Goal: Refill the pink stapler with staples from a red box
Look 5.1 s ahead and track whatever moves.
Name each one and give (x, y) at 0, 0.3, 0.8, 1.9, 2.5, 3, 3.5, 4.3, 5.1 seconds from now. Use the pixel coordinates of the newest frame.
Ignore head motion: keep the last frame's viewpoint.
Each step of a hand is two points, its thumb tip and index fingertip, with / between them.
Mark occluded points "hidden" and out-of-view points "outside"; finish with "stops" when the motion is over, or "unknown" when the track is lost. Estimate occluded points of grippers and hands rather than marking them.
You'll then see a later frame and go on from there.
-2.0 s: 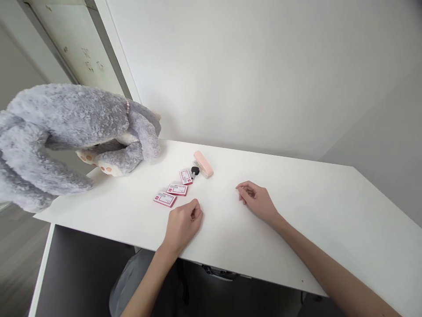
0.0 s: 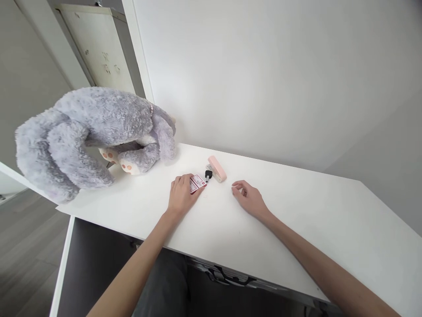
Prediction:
pink stapler: (217, 168) (218, 169) (239, 188) (239, 195) (240, 195) (240, 195) (240, 196) (240, 196) (247, 202)
red and white staple box: (196, 183) (196, 184) (196, 185) (188, 177) (200, 186) (192, 182) (209, 195) (220, 209) (232, 210)
red and white staple box: (200, 180) (200, 181) (200, 183) (191, 170) (205, 181) (203, 185) stops
left hand: (202, 186)/(195, 178) (201, 187)/(195, 179) (202, 188)/(195, 180) (194, 176)/(183, 169) (210, 190)/(200, 173) (185, 179)/(185, 171) (218, 201)/(211, 185) (229, 208)/(227, 197) (243, 207)/(239, 207)
right hand: (234, 189)/(233, 188) (219, 178)/(223, 175) (250, 197)/(249, 194) (254, 201)/(249, 195) (254, 201)/(249, 195) (254, 201)/(249, 195) (255, 200)/(249, 194) (248, 204)/(245, 192) (249, 205)/(245, 199)

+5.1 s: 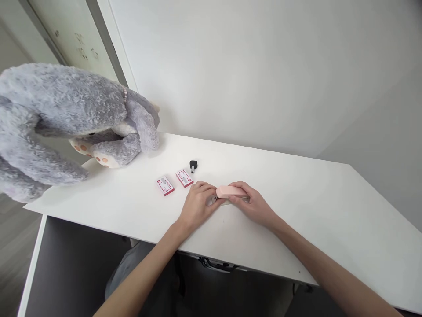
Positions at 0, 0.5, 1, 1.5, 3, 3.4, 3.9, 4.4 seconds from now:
pink stapler: (230, 193) (229, 193) (237, 192) (236, 192) (241, 193) stops
red and white staple box: (211, 202) (211, 202) (211, 202) (211, 202) (219, 209) (221, 212) (216, 210) (212, 206)
left hand: (225, 198)/(222, 198) (225, 202)/(222, 200) (225, 201)/(222, 197) (218, 195)/(215, 192) (223, 228)/(207, 194) (220, 220)/(213, 199) (213, 212)/(207, 204) (211, 208)/(208, 206)
right hand: (231, 196)/(228, 190) (232, 194)/(229, 188) (251, 181)/(251, 183) (258, 173)/(259, 171) (227, 220)/(218, 203) (229, 212)/(217, 207) (231, 209)/(222, 204) (229, 212)/(222, 208)

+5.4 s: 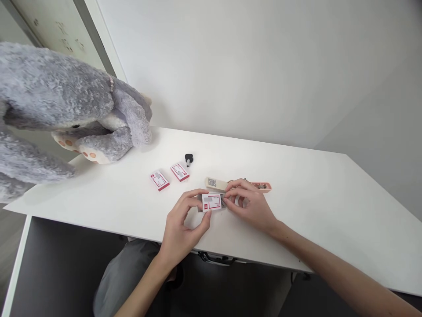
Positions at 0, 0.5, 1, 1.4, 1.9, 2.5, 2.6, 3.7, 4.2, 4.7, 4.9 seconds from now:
red and white staple box: (211, 202) (204, 196) (199, 194) (201, 194) (209, 200) (212, 203) (212, 202) (144, 189) stops
small strip of metal staples: hidden (224, 195) (219, 209) (215, 214) (215, 214) (215, 214) (215, 214) (215, 214) (217, 214) (223, 201) (224, 202)
left hand: (207, 211)/(204, 212) (203, 204)/(198, 199) (195, 196)/(191, 180) (198, 198)/(193, 180) (204, 207)/(202, 188) (209, 209)/(209, 192) (208, 208)/(207, 190) (139, 182)/(141, 179) (143, 184)/(145, 177) (220, 209)/(221, 201) (223, 206)/(221, 201)
right hand: (226, 200)/(224, 202) (229, 196)/(227, 199) (224, 207)/(222, 209) (225, 201)/(226, 208) (223, 204)/(229, 213) (225, 206)/(227, 215) (225, 205)/(227, 214) (221, 210)/(222, 213) (219, 217)/(217, 213) (224, 201)/(224, 195) (224, 200)/(224, 195)

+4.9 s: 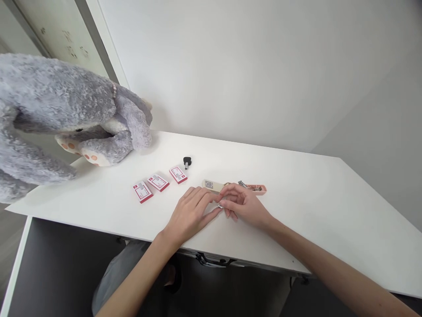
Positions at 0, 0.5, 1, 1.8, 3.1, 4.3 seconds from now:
pink stapler: (233, 187) (233, 187) (233, 187) (233, 187) (223, 188) (226, 188)
small strip of metal staples: (220, 203) (217, 200) (217, 197) (231, 185) (233, 182) hidden
left hand: (219, 207)/(217, 203) (214, 201)/(215, 198) (214, 201)/(217, 197) (213, 198)/(216, 183) (202, 192)/(201, 182) (208, 198)/(205, 190)
right hand: (220, 202)/(220, 197) (220, 202)/(216, 197) (221, 202)/(218, 194) (235, 187)/(233, 187) (238, 185)/(234, 182) (245, 172)/(241, 171)

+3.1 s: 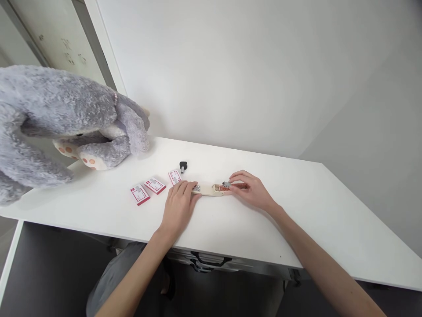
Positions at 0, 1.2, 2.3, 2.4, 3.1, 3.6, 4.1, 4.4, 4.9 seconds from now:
pink stapler: (218, 189) (218, 189) (213, 195) (213, 195) (228, 185) (229, 188) (224, 187) (225, 186) (222, 188)
red and white staple box: (140, 195) (140, 195) (140, 195) (140, 195) (140, 189) (161, 183) (186, 187) hidden hidden
red and white staple box: (155, 185) (155, 185) (155, 185) (155, 185) (158, 187) (172, 184) (194, 192) (200, 191) (202, 191)
red and white staple box: (175, 177) (175, 177) (175, 177) (175, 177) (175, 177) (184, 182) (205, 190) (211, 190) (212, 192)
left hand: (198, 194)/(198, 185) (203, 200)/(201, 193) (214, 207)/(210, 205) (213, 207)/(211, 197) (167, 193)/(158, 179) (175, 198)/(182, 184) (195, 203)/(202, 192) (204, 202)/(211, 188) (208, 201)/(210, 182)
right hand: (231, 187)/(228, 185) (237, 175)/(233, 174) (216, 204)/(211, 190) (216, 203)/(212, 190) (223, 189)/(231, 168) (233, 178)/(229, 168) (228, 181)/(223, 172) (231, 179)/(227, 174) (229, 179)/(226, 178)

